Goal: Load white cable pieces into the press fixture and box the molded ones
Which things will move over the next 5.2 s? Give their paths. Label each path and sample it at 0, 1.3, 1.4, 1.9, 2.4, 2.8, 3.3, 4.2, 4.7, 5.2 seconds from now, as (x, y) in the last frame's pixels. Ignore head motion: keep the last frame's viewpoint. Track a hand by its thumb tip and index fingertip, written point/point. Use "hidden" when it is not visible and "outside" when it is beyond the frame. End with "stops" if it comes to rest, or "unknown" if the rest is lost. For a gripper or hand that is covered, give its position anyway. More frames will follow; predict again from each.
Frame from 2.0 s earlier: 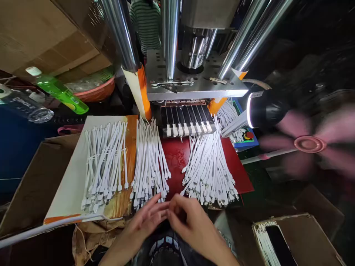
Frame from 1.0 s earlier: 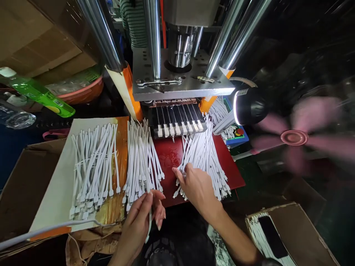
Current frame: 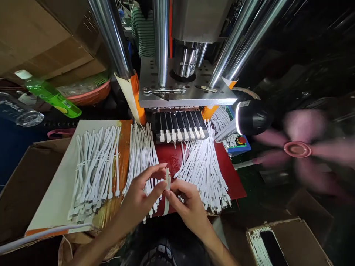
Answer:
pair of white cables: (168, 188) (156, 174) (164, 168) (163, 121) stops
pair of white cables: hidden hidden hidden hidden hidden hidden hidden (169, 205) (175, 200) (175, 193)
left hand: (166, 183)/(168, 168) (158, 141)/(156, 146) (158, 128)/(157, 131) (160, 141)/(163, 130) (167, 144)/(168, 132) (166, 121)/(165, 114) (141, 165)/(138, 173) (170, 202)/(166, 212) (172, 225)/(172, 230) (181, 188)/(188, 192)
right hand: (164, 190)/(164, 198) (156, 209)/(162, 215) (162, 199)/(168, 207) (158, 118)/(165, 124) (168, 117)/(167, 118) (170, 115)/(166, 113) (194, 171)/(196, 178) (177, 232)/(173, 238) (177, 197)/(175, 203) (180, 200)/(173, 198)

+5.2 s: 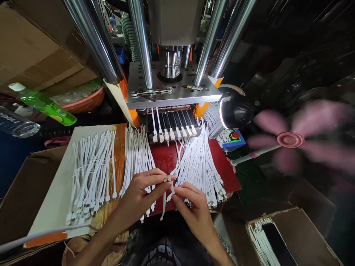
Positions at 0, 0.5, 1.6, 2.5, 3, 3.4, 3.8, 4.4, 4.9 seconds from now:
pair of white cables: (169, 188) (167, 189) (168, 119) (166, 115) (168, 123) (167, 118) stops
pair of white cables: hidden hidden hidden hidden hidden hidden hidden (175, 191) (181, 178)
left hand: (172, 182)/(179, 186) (172, 182)/(168, 186) (164, 138)/(169, 129) (174, 131)/(171, 120) (166, 109)/(168, 111) (139, 167)/(134, 177) (135, 164)/(129, 178) (179, 186)/(174, 198) (180, 177)/(180, 166)
right hand: (173, 195)/(166, 193) (167, 192)/(164, 196) (164, 118)/(168, 121) (176, 122)/(170, 115) (173, 106)/(169, 106) (197, 169)/(200, 176) (196, 165)/(197, 173) (175, 207)/(181, 215) (178, 189)/(176, 201)

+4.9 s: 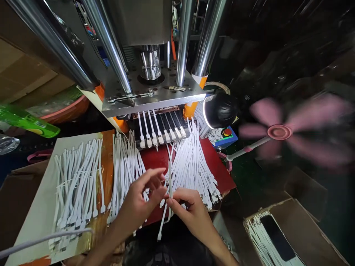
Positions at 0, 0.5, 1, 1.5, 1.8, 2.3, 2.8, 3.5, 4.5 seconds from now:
pair of white cables: (169, 185) (174, 191) (168, 169) (166, 122) (166, 117) (165, 115) (165, 121) stops
pair of white cables: hidden hidden hidden hidden hidden hidden hidden (162, 178) (173, 192)
left hand: (167, 185)/(167, 172) (172, 181)/(176, 185) (156, 131)/(156, 136) (164, 136)/(168, 130) (168, 140)/(170, 130) (172, 133)/(169, 120) (147, 168)/(138, 174) (162, 196)/(159, 212) (170, 199)/(173, 185)
right hand: (166, 197)/(165, 210) (173, 194)/(174, 195) (177, 203)/(184, 209) (165, 123)/(166, 125) (167, 122)/(167, 122) (174, 122)/(166, 118) (178, 157)/(181, 164) (187, 173)/(184, 180) (173, 200)/(171, 207)

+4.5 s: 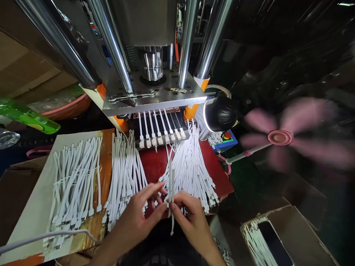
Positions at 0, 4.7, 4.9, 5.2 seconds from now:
pair of white cables: (171, 194) (178, 127) stops
right hand: (170, 202)/(168, 209) (228, 200)/(227, 200) (232, 175)/(231, 173) (208, 160)/(205, 162)

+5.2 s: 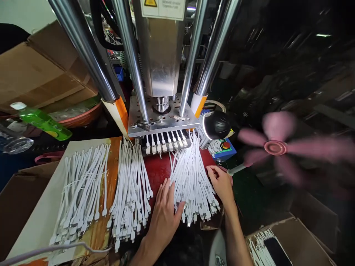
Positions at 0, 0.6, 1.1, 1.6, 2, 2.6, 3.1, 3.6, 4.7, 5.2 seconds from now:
left hand: (180, 199)/(176, 181) (158, 162)/(161, 162) (166, 170)/(164, 173) (166, 175)/(169, 179) (159, 190)/(170, 179) (175, 220)/(180, 206) (177, 209)/(178, 195) (175, 209)/(179, 200) (174, 204)/(179, 201) unknown

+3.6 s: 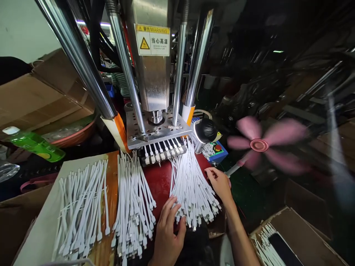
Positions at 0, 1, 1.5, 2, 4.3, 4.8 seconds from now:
right hand: (207, 170)/(205, 173) (207, 169)/(205, 173) (206, 168)/(205, 172) (198, 159)/(197, 157) (255, 192)/(258, 194) (158, 231)/(149, 232)

